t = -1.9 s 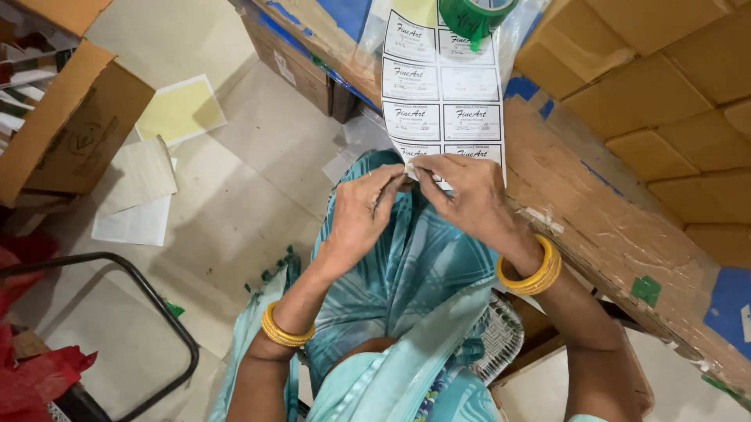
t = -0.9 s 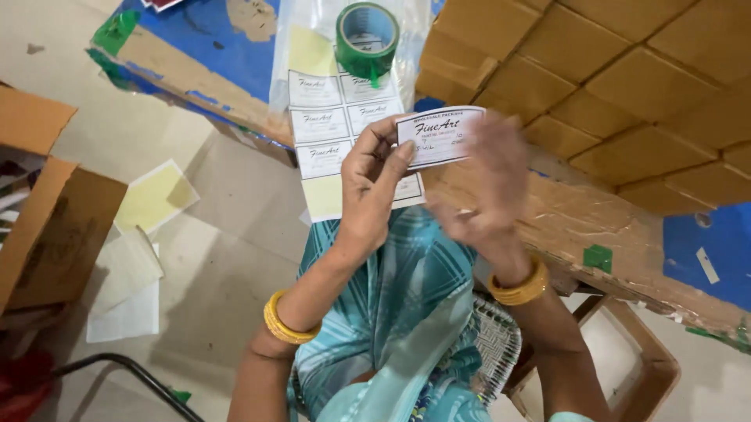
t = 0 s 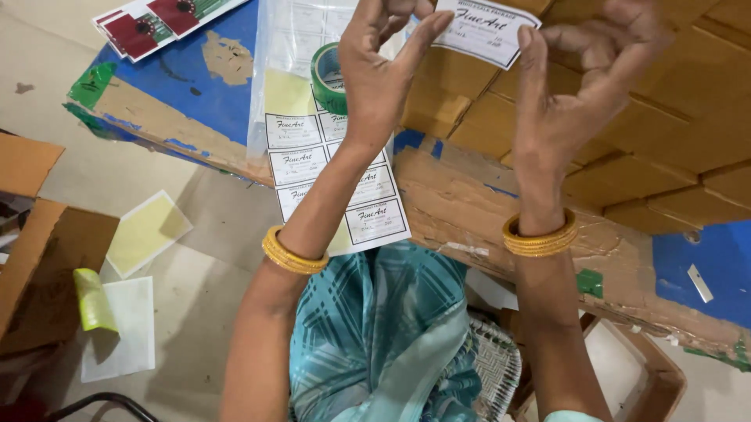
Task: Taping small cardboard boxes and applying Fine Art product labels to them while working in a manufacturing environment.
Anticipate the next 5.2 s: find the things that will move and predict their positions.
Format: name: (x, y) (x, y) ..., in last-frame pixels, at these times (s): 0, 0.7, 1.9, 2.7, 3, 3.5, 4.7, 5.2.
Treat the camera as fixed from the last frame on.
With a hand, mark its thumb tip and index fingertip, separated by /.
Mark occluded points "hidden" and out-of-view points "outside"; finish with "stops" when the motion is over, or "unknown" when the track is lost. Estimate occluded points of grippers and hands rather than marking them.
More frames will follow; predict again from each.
label sheet with yellow backing: (325, 162) (325, 162) (325, 162) (323, 156) (329, 157) (344, 156) stops
white Fine Art label: (375, 220) (375, 220) (375, 220) (375, 220) (379, 207) (392, 206) (442, 153) (457, 90)
left hand: (438, 21)/(421, 6) outside (389, 72)/(384, 68) (363, 234)/(370, 226) (368, 235)/(372, 223) (375, 226)/(385, 222) (427, 186)/(424, 164) (424, 98)/(418, 94)
right hand: (528, 35)/(606, 9) (534, 12)/outside (544, 58)/(585, 12) (375, 236)/(371, 219) (381, 230)/(377, 218) (387, 235)/(389, 222) (439, 204)/(454, 176) (483, 99)/(494, 95)

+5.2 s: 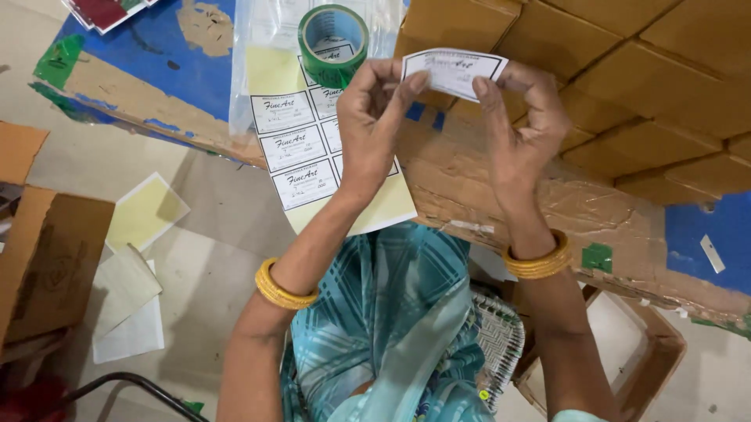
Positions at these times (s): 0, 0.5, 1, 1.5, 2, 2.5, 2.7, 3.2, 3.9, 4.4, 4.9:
white Fine Art label: (454, 73) (465, 41) (474, 26) (473, 22) (472, 36) (474, 18) stops
white Fine Art label: (305, 183) (305, 183) (305, 183) (305, 183) (305, 183) (305, 183) (305, 183) (294, 179) (289, 177) (298, 173) (285, 176)
left hand: (418, 82)/(411, 77) (424, 44)/(394, 2) (432, 24)/outside (439, 22)/(416, 5) (472, 38)/outside (281, 193)/(266, 185) (308, 209)/(307, 200) (310, 203)/(305, 189) stops
right hand: (483, 82)/(496, 77) (500, 48)/(514, 59) (505, 39)/(522, 58) (498, 40)/(530, 42) (483, 67)/(525, 25) (392, 133)/(392, 117) (320, 201)/(310, 187) (318, 200)/(301, 184) (308, 184)/(303, 177) (318, 199)/(298, 181) (299, 180)/(299, 170)

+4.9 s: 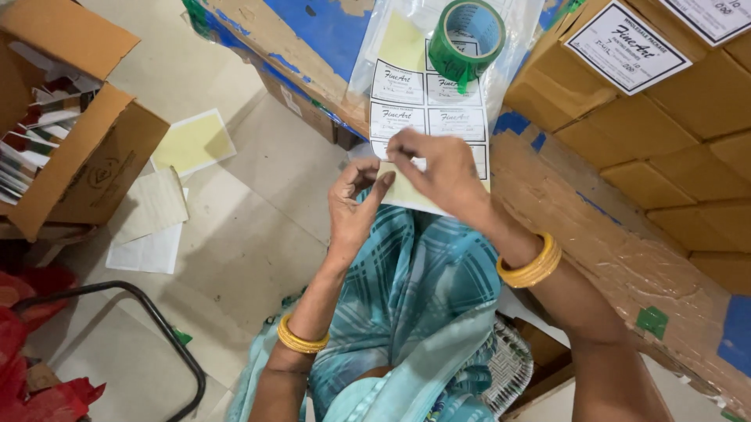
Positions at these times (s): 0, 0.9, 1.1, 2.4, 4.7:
white Fine Art label: (390, 150) (527, 103) (523, 135) (593, 71) hidden
left hand: (389, 179)/(386, 168) (385, 186)/(366, 163) (449, 184)/(436, 151) (546, 50)/(543, 40) (482, 75)/(472, 59)
right hand: (394, 157)/(397, 148) (542, 109)/(533, 109) (513, 170)/(519, 162) (619, 79)/(677, 84) outside

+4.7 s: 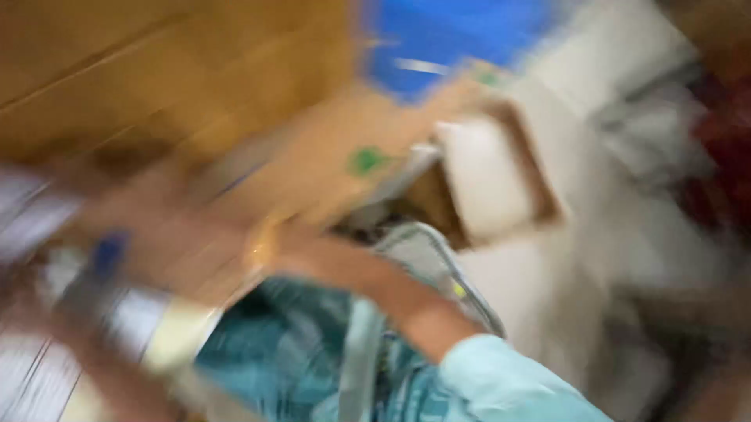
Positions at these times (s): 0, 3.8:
left hand: (76, 218)/(56, 221) outside

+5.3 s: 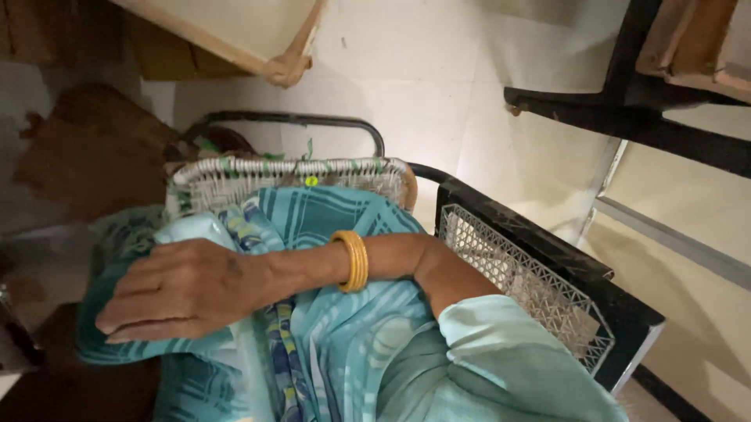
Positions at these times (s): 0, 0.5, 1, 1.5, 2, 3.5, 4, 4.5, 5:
right hand: (125, 338)/(106, 325) (130, 298)/(119, 291) (70, 397)/(63, 392) outside outside outside outside outside outside

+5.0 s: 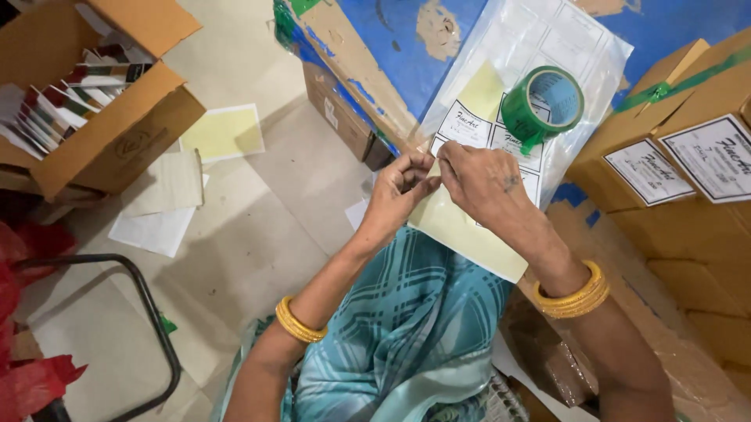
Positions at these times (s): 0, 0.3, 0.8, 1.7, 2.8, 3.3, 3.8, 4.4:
label sheet with yellow backing: (481, 170) (479, 166) (489, 162) (531, 176) stops
white Fine Art label: (446, 149) (444, 148) (589, 149) (601, 215) (611, 197) (619, 206) (619, 204) (603, 177)
left hand: (438, 181)/(435, 168) (436, 183)/(436, 171) (469, 207)/(459, 174) (604, 217)/(607, 200) (592, 172)/(575, 169) unknown
right hand: (442, 163)/(449, 159) (449, 156)/(453, 152) (622, 165)/(617, 167) (655, 233)/(656, 234) (654, 210)/(656, 210) (653, 206)/(650, 226) (658, 210)/(657, 225) (625, 212)/(626, 199)

